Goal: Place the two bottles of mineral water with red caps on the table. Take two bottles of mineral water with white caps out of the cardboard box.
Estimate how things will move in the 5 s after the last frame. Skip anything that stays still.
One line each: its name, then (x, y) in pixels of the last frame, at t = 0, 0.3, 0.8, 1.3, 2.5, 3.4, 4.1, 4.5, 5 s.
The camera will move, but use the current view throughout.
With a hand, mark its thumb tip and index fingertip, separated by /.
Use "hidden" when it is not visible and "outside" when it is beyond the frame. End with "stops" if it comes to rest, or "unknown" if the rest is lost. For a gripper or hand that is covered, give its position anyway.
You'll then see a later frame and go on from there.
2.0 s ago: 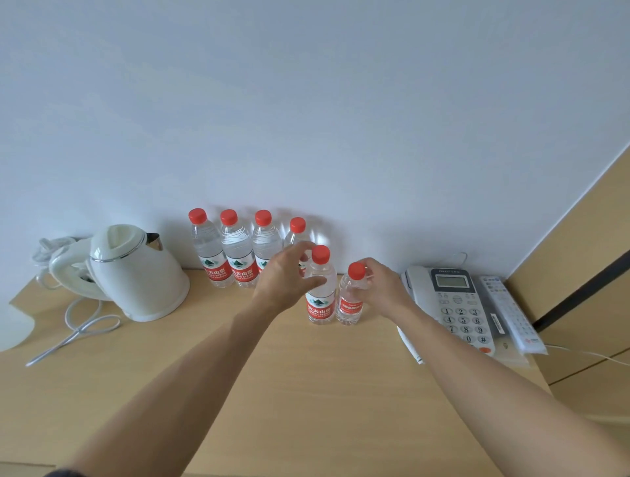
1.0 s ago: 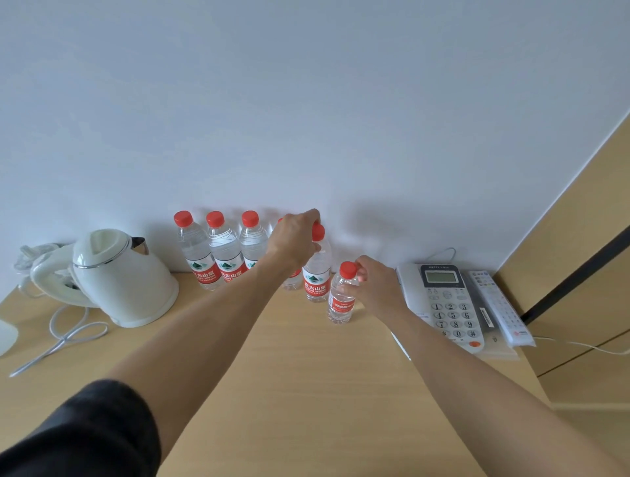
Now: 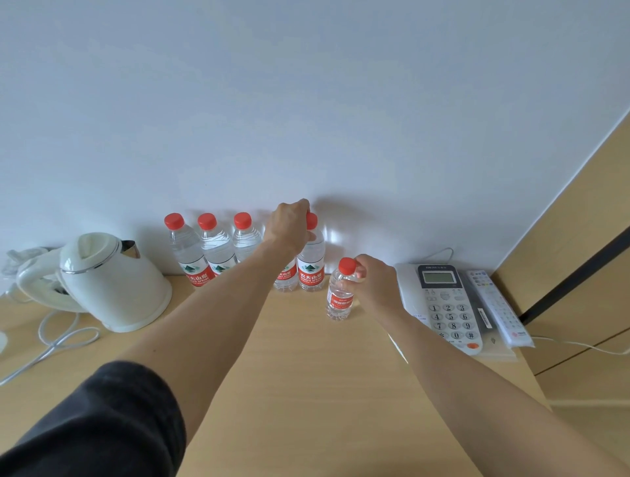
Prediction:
small red-capped water bottle: (342, 290) (343, 274) (336, 262) (336, 260) (337, 261) (332, 266) (332, 266) (332, 266) hidden
left hand: (313, 236)/(302, 218) (312, 236)/(302, 218) (310, 234)/(303, 218) (310, 232)/(303, 218) (305, 232)/(303, 219) (276, 205)/(264, 193) (396, 240)/(387, 220) (578, 315)/(560, 283) outside
right hand: (338, 282)/(354, 278) (340, 266)/(357, 260) (334, 252)/(344, 247) (332, 251)/(344, 241) (332, 250)/(346, 243) (342, 230)/(356, 218) (450, 269)/(471, 253) outside outside

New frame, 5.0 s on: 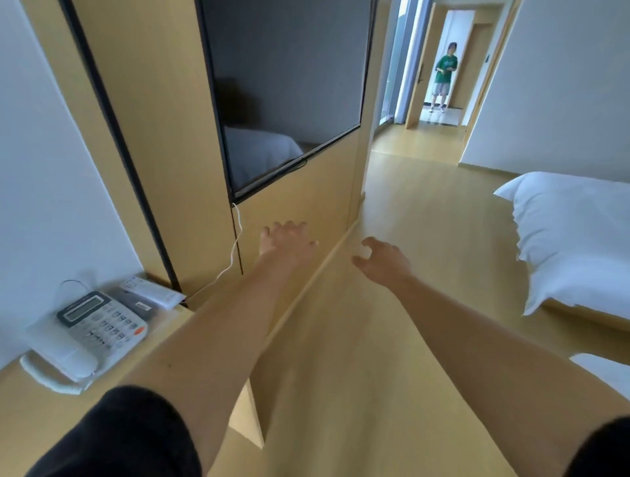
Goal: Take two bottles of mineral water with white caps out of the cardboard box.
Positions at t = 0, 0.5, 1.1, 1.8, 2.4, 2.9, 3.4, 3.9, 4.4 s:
left hand: (313, 240)/(302, 229) (433, 239)/(426, 231) (431, 194)/(427, 191) (466, 175)/(462, 171) (488, 164)/(486, 159) (485, 143)/(482, 140) (482, 135)/(479, 133) (489, 125)/(486, 124) (487, 121)/(485, 120)
right hand: (352, 255)/(362, 240) (474, 263)/(491, 255) (461, 216)/(477, 211) (491, 191)/(502, 189) (510, 174)/(517, 173) (506, 146)/(513, 146) (499, 139)/(505, 139) (505, 130)/(508, 130) (503, 126)/(507, 127)

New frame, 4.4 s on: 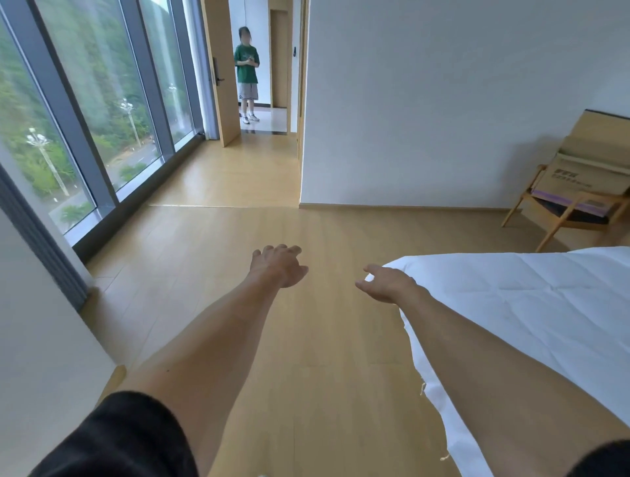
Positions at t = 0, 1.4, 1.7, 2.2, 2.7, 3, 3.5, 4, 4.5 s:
left hand: (304, 265)/(297, 248) (316, 157)/(316, 153) (331, 152)/(332, 149) (361, 137)/(368, 136) (395, 140)/(400, 141) (425, 136)/(428, 137) (465, 142)/(472, 143) (501, 142)/(508, 142) (537, 150)/(542, 152)
right hand: (357, 279)/(365, 266) (336, 170)/(341, 169) (349, 163)/(354, 162) (379, 148)/(387, 147) (408, 154)/(417, 155) (435, 151)/(444, 153) (476, 154)/(486, 157) (507, 149)/(517, 151) (544, 158)/(555, 161)

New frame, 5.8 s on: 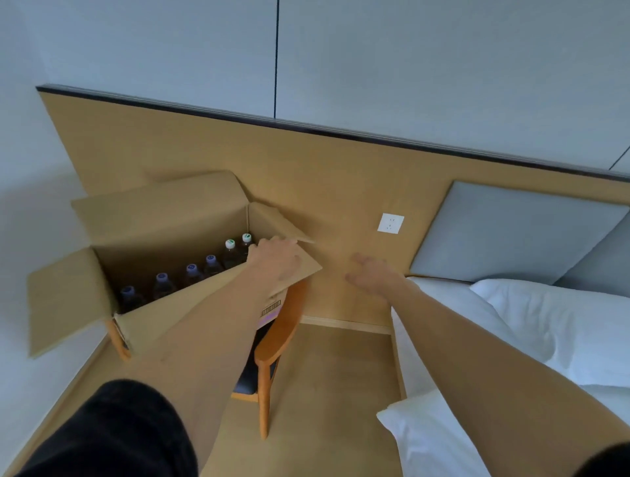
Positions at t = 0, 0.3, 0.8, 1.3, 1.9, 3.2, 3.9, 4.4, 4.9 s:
white-capped water bottle with red and white label: hidden hidden (217, 285) (217, 285) (217, 285) (196, 250) (183, 217) (183, 221) (173, 221)
white-capped water bottle with red and white label: hidden hidden (235, 276) (235, 276) (235, 276) (216, 248) (208, 218) (207, 219) (196, 214)
left hand: (292, 255)/(293, 243) (243, 242)/(242, 231) (186, 239)/(176, 234) (208, 269)/(195, 260) (215, 297)/(212, 288) (202, 261)/(192, 255) (180, 206)/(185, 220) (183, 207)/(184, 220) (165, 210)/(170, 221)
right hand: (346, 273)/(352, 258) (290, 243)/(296, 231) (231, 229)/(229, 220) (232, 259)/(226, 253) (239, 288)/(231, 284) (215, 252)/(212, 252) (205, 199)/(195, 217) (190, 205)/(191, 224) (177, 199)/(175, 224)

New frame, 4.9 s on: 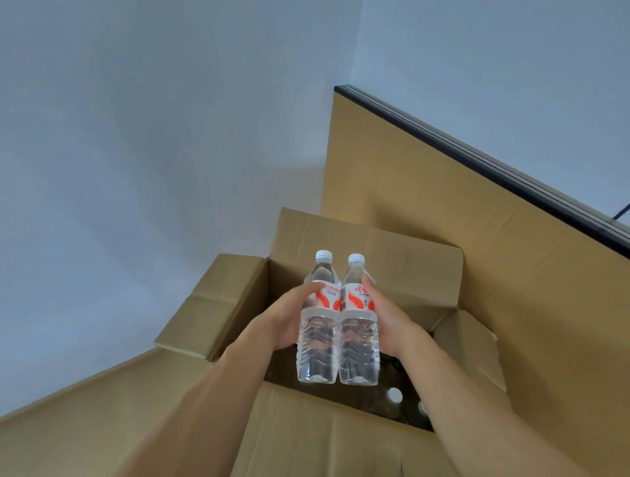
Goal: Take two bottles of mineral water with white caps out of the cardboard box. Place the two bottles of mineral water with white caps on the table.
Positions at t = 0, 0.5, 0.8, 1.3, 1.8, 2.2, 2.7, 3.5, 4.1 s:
white-capped water bottle with red and white label: (320, 319) (298, 335) (264, 364) outside hidden hidden hidden hidden hidden
white-capped water bottle with red and white label: (358, 321) (341, 320) (307, 337) outside hidden hidden hidden hidden hidden
left hand: (330, 288)/(332, 295) (312, 304)/(295, 304) (251, 337)/(264, 328) outside unknown
right hand: (356, 277)/(339, 298) (323, 292)/(308, 298) (285, 304)/(271, 317) outside unknown

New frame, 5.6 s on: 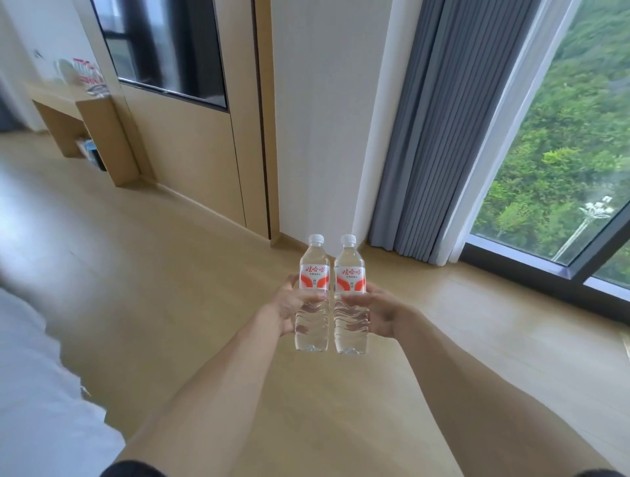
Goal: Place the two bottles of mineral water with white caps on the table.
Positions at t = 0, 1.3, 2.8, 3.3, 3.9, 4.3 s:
white-capped water bottle with red and white label: (313, 295) (181, 175) (67, 134) (55, 123) (5, 116) outside
white-capped water bottle with red and white label: (350, 296) (206, 168) (92, 132) (75, 120) (26, 112) (10, 109)
left hand: (328, 302)/(315, 281) (194, 173)/(175, 170) (77, 130)/(65, 131) (63, 119)/(51, 120) (12, 113)/(2, 115) outside
right hand: (338, 304)/(337, 292) (202, 171)/(198, 168) (87, 133)/(87, 134) (70, 119)/(71, 123) (19, 111)/(23, 115) (3, 107)/(7, 111)

